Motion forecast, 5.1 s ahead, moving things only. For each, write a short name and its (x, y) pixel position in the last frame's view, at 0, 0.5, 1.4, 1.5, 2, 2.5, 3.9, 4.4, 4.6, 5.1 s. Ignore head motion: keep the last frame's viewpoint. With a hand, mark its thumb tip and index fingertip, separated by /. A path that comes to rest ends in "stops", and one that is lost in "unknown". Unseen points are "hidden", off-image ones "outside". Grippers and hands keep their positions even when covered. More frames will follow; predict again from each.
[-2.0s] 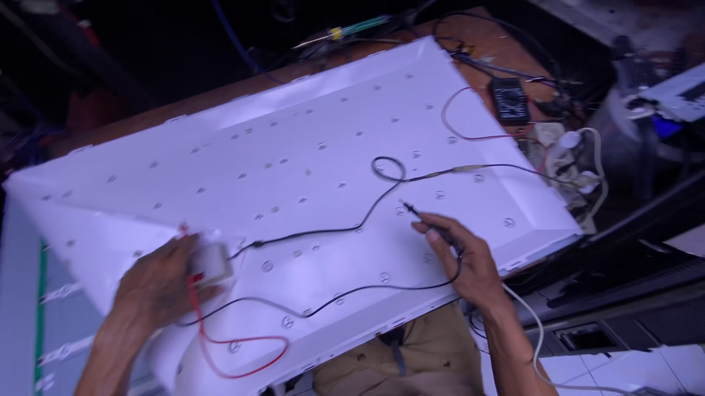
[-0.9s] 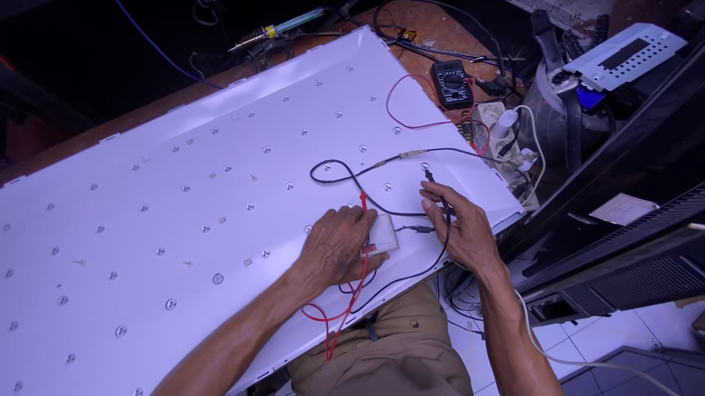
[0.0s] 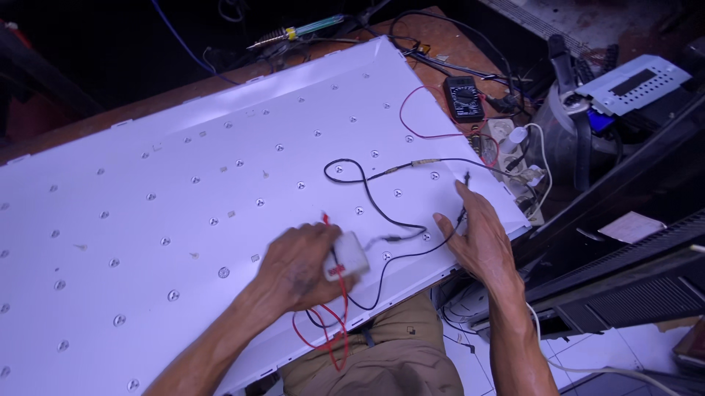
small white LED tester box: (346, 256) (328, 265) (366, 249) (363, 254) (330, 227) (315, 255) hidden (257, 281) stops
red test probe with lead: (327, 223) (306, 234) (348, 215) (345, 217) (295, 194) (278, 229) (273, 223) (124, 322) (114, 386) (137, 384)
black test probe with lead: (465, 192) (454, 188) (474, 188) (461, 196) (343, 172) (333, 197) (282, 254) (169, 330) (128, 357) (148, 364)
left hand: (351, 283)/(335, 240) (331, 289)/(317, 247) (368, 269)/(354, 236) (365, 270)/(351, 238) (334, 255)/(312, 213) (318, 275)/(289, 248) (268, 269)/(265, 216) outside outside outside
right hand: (437, 213)/(456, 184) (435, 205)/(443, 184) (450, 206)/(468, 179) (445, 206)/(456, 186) (345, 185)/(333, 171) (333, 208)/(333, 196) (284, 252)/(266, 235) (140, 383)/(139, 332) outside/(131, 386) outside/(163, 390)

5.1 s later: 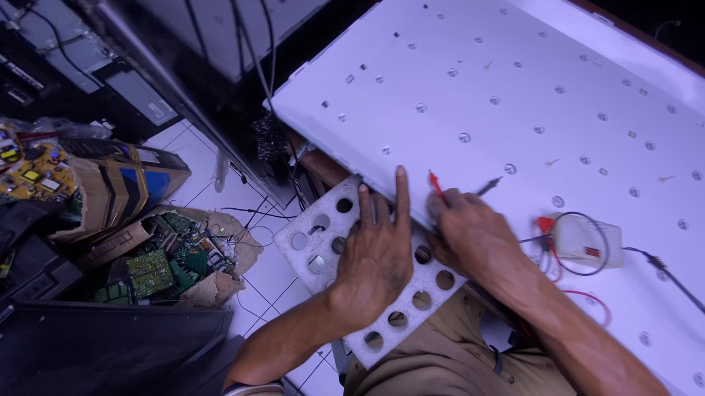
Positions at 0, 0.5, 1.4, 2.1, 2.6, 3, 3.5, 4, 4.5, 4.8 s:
red test probe with lead: (436, 185) (434, 190) (422, 176) (415, 183) (546, 206) outside (688, 169) outside outside outside
black test probe with lead: (487, 188) (481, 191) (465, 183) (459, 189) (474, 190) (490, 191) stops
black TV remote control: hidden hidden hidden hidden (515, 188) outside (637, 194) (616, 163) (643, 125) outside
left hand: (400, 248)/(400, 171) (370, 218)/(357, 194) (305, 154)/(293, 156) unknown
right hand: (433, 244)/(435, 208) (435, 246)/(436, 222) (433, 225)/(423, 199) (428, 229)/(419, 205) (478, 241)/(487, 206) outside (657, 214)/(653, 163) (701, 221)/(687, 164) (689, 224)/(672, 166) (701, 230)/(689, 173)

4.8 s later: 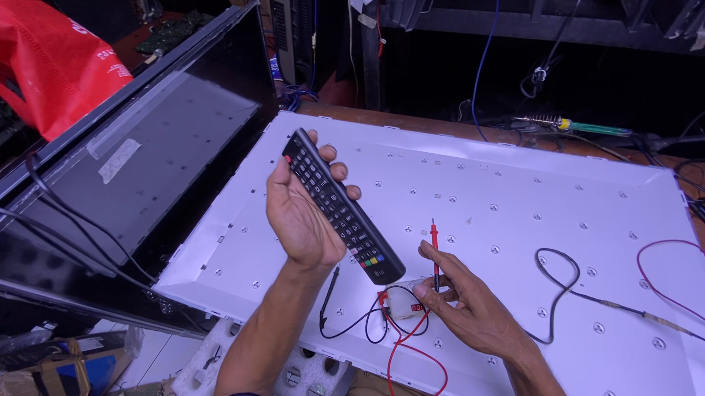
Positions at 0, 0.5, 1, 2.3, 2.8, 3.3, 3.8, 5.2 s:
red test probe with lead: (435, 242) (445, 243) (440, 246) (508, 243) (431, 257) (477, 243) (618, 246) (456, 235)
black TV remote control: (343, 207) (360, 212) (396, 257) (453, 289) (407, 252) (452, 238) (472, 237) (421, 236)
left hand: (283, 162)/(314, 136) (309, 164)/(336, 148) (351, 205)/(383, 189) (426, 235)/(467, 224) (384, 220)/(387, 214) (457, 266)/(433, 210) (490, 337)/(435, 203) (395, 212)/(405, 201)
right hand: (419, 288)/(418, 243) (429, 289)/(426, 247) (437, 297)/(425, 248) (499, 270)/(491, 247) (429, 298)/(425, 268) (467, 271)/(476, 249) (501, 308)/(599, 251) (414, 276)/(441, 242)

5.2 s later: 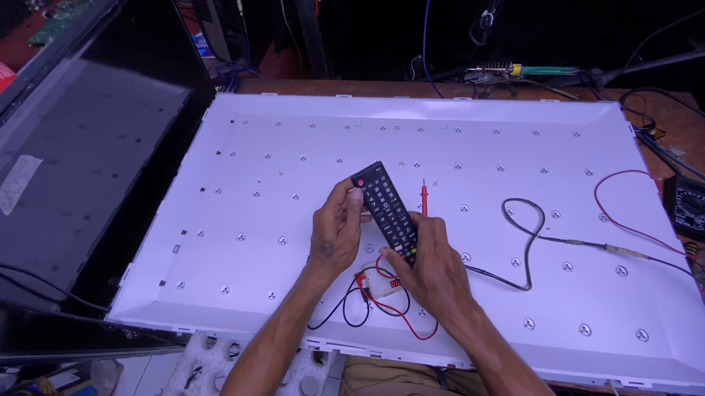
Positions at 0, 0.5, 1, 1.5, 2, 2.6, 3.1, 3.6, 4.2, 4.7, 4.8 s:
small white LED tester box: (381, 280) (381, 280) (381, 280) (381, 280) (381, 280) (381, 280) (381, 280) (396, 275) (407, 263) (400, 262) (402, 259)
red test probe with lead: (424, 204) (410, 215) (410, 208) (546, 185) (600, 213) (663, 238) (451, 239) (462, 234) (428, 242) (419, 239) (422, 236)
black TV remote control: (388, 212) (382, 231) (387, 218) (331, 222) (338, 222) stops
left hand: (358, 190)/(367, 177) (358, 204)/(361, 209) (409, 217)/(378, 168) (358, 236)/(357, 195) (376, 235)/(380, 174) (444, 244)/(401, 186) (369, 283)/(367, 250) (365, 297)/(370, 251) (367, 261)/(375, 232) (371, 254)/(378, 240) (373, 254)/(379, 235)
right hand: (387, 253)/(410, 213) (364, 269)/(393, 231) (370, 274)/(398, 225) (471, 238)/(517, 186) (473, 271)/(576, 209) (492, 300)/(635, 241) (441, 261)/(440, 231) (469, 249)/(455, 234) (410, 289)/(423, 247) (399, 284)/(413, 244) (405, 282)/(416, 241)

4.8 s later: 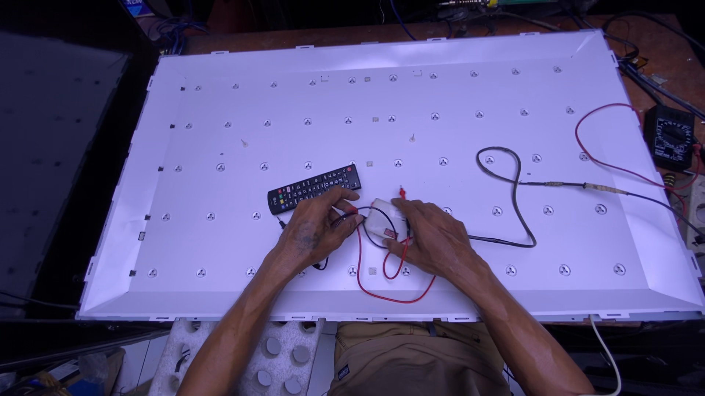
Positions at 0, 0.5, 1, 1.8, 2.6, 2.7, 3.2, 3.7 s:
small white LED tester box: (384, 221) (409, 210) (418, 210) (418, 210) (409, 209) (408, 206) (419, 202) (421, 205)
red test probe with lead: (402, 195) (431, 181) (407, 236) (418, 224) (438, 168) (423, 180) (435, 167) (443, 170)
left hand: (352, 219)/(357, 199) (376, 227)/(382, 213) (381, 208)/(388, 198) (369, 187)/(356, 177) (374, 184)/(396, 175) (369, 181)/(394, 177) (387, 189)/(398, 168) (397, 191)/(402, 162)
right hand: (388, 244)/(397, 201) (413, 240)/(420, 187) (408, 284)/(399, 242) (426, 257)/(408, 243) (413, 218)/(420, 177) (409, 231)/(414, 187) (415, 223)/(425, 177) (416, 226)/(428, 179)

